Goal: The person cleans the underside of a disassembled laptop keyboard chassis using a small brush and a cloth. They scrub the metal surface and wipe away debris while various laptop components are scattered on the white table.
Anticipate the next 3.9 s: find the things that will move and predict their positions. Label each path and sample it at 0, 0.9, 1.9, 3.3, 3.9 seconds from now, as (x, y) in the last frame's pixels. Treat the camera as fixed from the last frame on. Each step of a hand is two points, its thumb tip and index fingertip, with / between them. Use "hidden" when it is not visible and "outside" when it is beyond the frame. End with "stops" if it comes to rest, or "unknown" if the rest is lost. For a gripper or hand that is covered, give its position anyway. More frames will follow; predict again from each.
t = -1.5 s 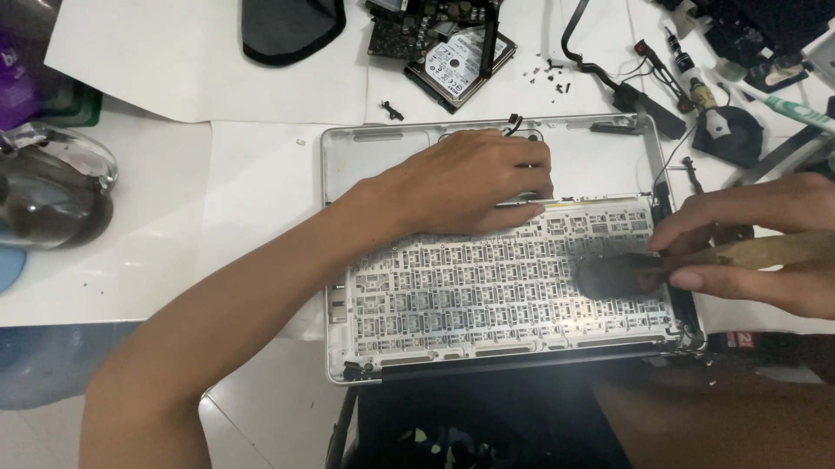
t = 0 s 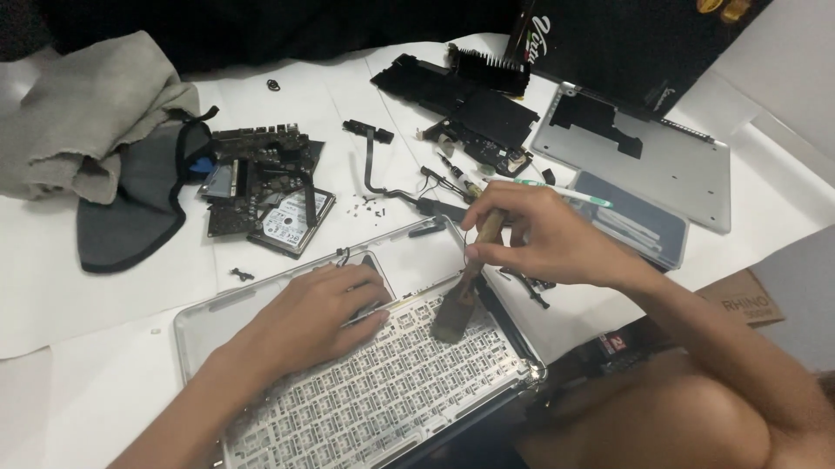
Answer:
right hand: (469, 249)/(463, 226) (467, 254)/(461, 239) (466, 257)/(459, 246) (461, 258)/(454, 237) (480, 264)/(464, 245)

